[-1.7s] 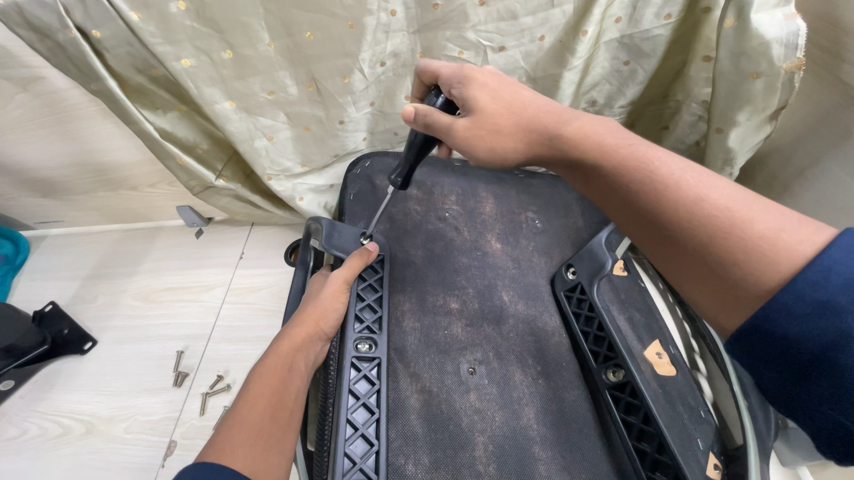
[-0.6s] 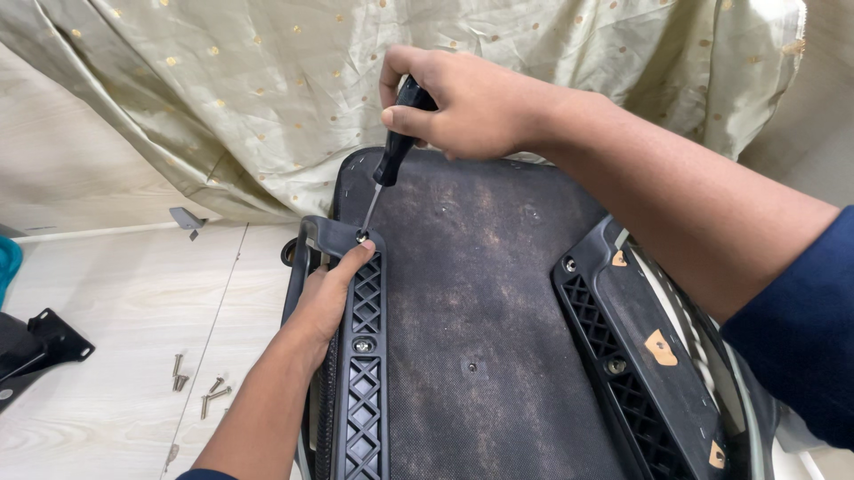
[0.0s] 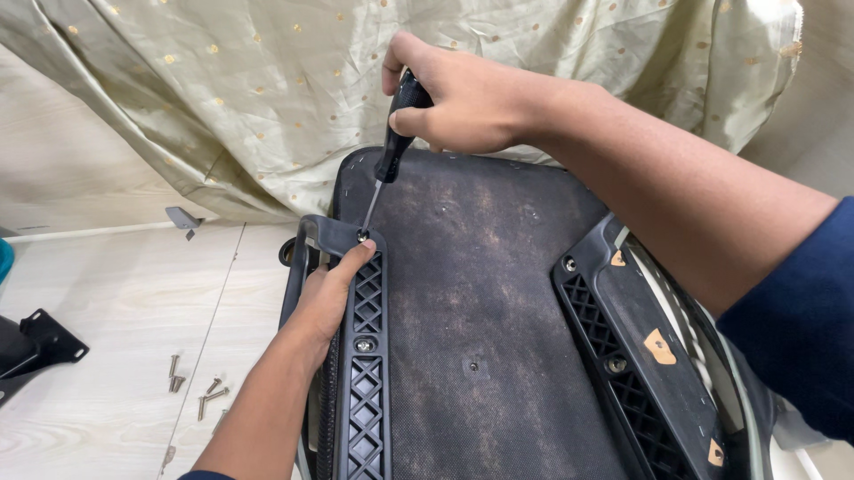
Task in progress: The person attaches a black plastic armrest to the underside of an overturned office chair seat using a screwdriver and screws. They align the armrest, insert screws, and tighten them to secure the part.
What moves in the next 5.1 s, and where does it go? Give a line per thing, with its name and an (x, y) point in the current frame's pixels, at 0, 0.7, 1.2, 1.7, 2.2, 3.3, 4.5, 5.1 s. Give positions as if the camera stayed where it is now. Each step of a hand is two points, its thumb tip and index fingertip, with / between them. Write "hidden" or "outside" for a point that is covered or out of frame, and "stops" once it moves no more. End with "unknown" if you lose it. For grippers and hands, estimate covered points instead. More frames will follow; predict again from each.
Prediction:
right hand: (400, 121)/(392, 82) (402, 116)/(408, 88) (389, 107)/(405, 97) (399, 116)/(408, 89) (388, 107)/(407, 95) (385, 116)/(407, 102) (408, 122)/(412, 101) (393, 121)/(395, 92)

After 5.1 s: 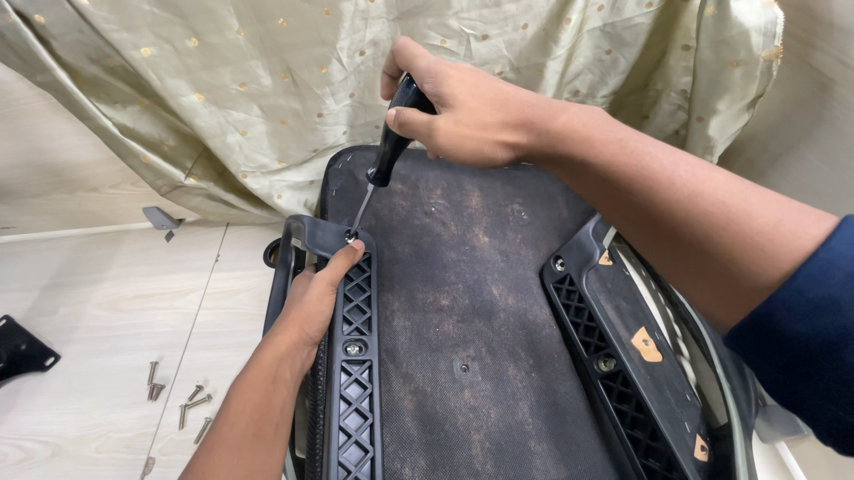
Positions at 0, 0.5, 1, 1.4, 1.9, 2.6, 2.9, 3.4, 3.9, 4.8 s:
right hand: (387, 119)/(389, 89) (380, 112)/(386, 95) (379, 115)/(400, 101) (387, 121)/(402, 102) (390, 125)/(377, 77) (387, 131)/(375, 102) (384, 134)/(371, 112) (367, 138)/(374, 113) (353, 119)/(385, 110) (374, 123)/(404, 119)

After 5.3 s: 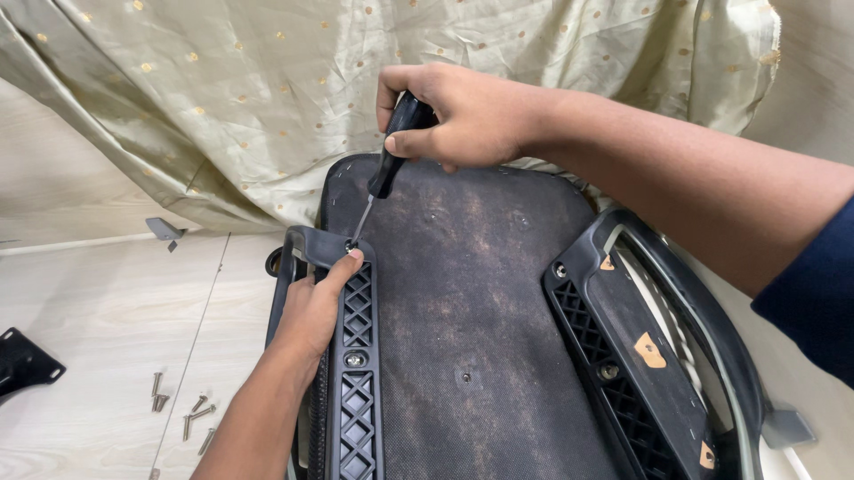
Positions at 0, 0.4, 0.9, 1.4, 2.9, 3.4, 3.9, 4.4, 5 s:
black-handled screwdriver: (388, 168) (376, 167) (386, 169) (385, 171) (358, 169) (357, 170) (383, 195) (391, 207) (409, 211)
right hand: (399, 148)/(397, 128) (363, 139)/(387, 131) (368, 135)/(411, 131) (386, 152)/(380, 121) (331, 128)/(369, 115) (346, 161)/(373, 141) (403, 207)/(383, 186) (407, 212)/(402, 198) (406, 197)/(447, 212)

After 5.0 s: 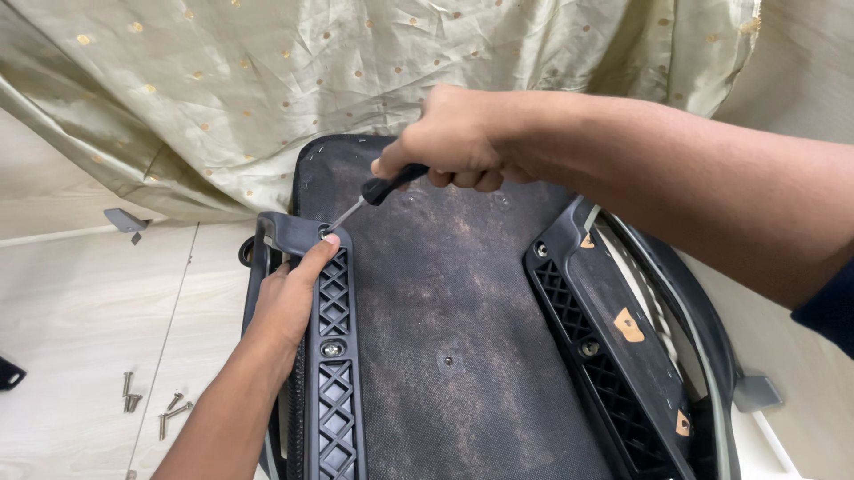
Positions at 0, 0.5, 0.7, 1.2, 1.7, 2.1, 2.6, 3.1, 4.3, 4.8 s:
black-handled screwdriver: (386, 185) (416, 205) (434, 236) (448, 282) (465, 377) (460, 424) (461, 431) (473, 444) (466, 432) (473, 444)
left hand: (334, 241)/(319, 267) (319, 265)/(321, 300) (306, 311)/(319, 353) (282, 366)/(322, 387) (269, 409)/(324, 398) (296, 472)/(313, 421) outside/(307, 413) outside/(326, 414) outside/(315, 412) outside/(313, 412)
right hand: (381, 170)/(425, 186) (419, 198)/(447, 211) (436, 230)/(458, 237) (465, 260)/(479, 268) (481, 355)/(491, 352) (472, 412)/(479, 389) (478, 419)/(493, 400) (492, 429)/(505, 416) (496, 415)/(522, 418) (502, 457)/(489, 414)

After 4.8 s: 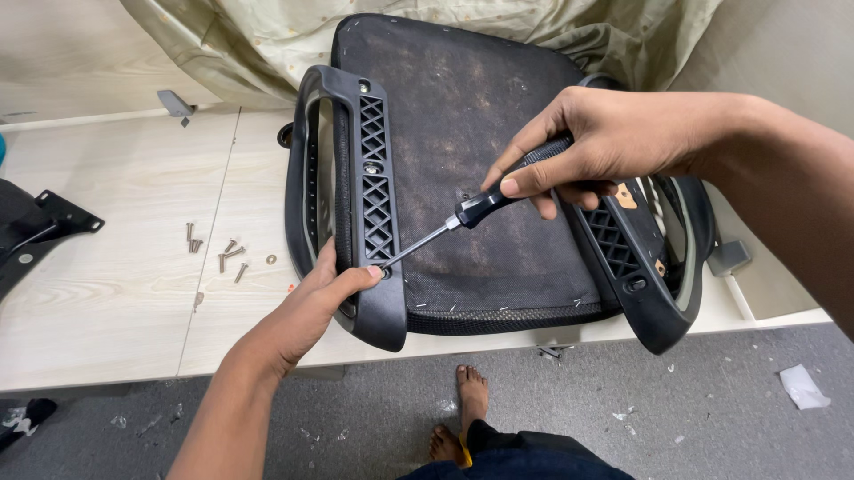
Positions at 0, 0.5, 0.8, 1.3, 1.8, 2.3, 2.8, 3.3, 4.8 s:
black-handled screwdriver: (483, 204) (454, 187) (435, 183) (424, 182) (426, 198) (432, 209) (461, 229) (486, 252) (464, 219)
silver screw: (383, 271) (383, 273) (377, 276) (369, 277) (367, 285) (373, 286) (386, 295) (407, 300) (396, 283)
left hand: (384, 270)/(350, 230) (380, 275)/(354, 230) (383, 280)/(358, 232) (404, 299)/(344, 227) (401, 290)/(351, 230) (402, 289)/(345, 229) (405, 289)/(359, 243) (409, 287)/(364, 243) (407, 278)/(372, 242)
right hand: (505, 199)/(497, 191) (475, 162)/(458, 137) (435, 144)/(431, 122) (433, 124)/(441, 98) (450, 149)/(431, 113) (452, 167)/(452, 137) (478, 189)/(485, 167) (479, 213)/(475, 180) (489, 189)/(494, 154)

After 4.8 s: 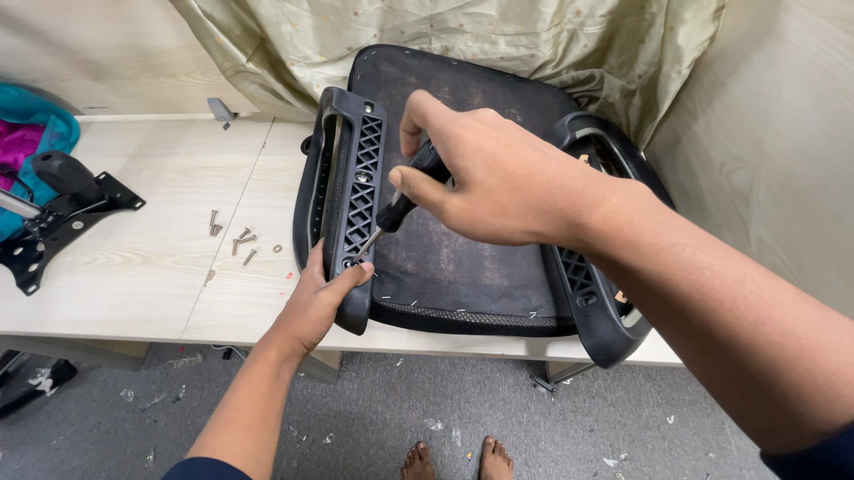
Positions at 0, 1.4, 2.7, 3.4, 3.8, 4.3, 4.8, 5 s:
black-handled screwdriver: (400, 207) (385, 202) (382, 201) (378, 197) (383, 199) (371, 196) (392, 217) (402, 225)
silver screw: (352, 263) (340, 257) (334, 264) (329, 261) (331, 260) (326, 257) (334, 261) (338, 260)
right hand: (419, 183)/(431, 157) (399, 177)/(410, 151) (389, 167)/(409, 143) (375, 176)/(384, 143) (383, 190)/(393, 161) (349, 171)/(372, 149) (385, 231)/(390, 207) (391, 224)/(410, 216)

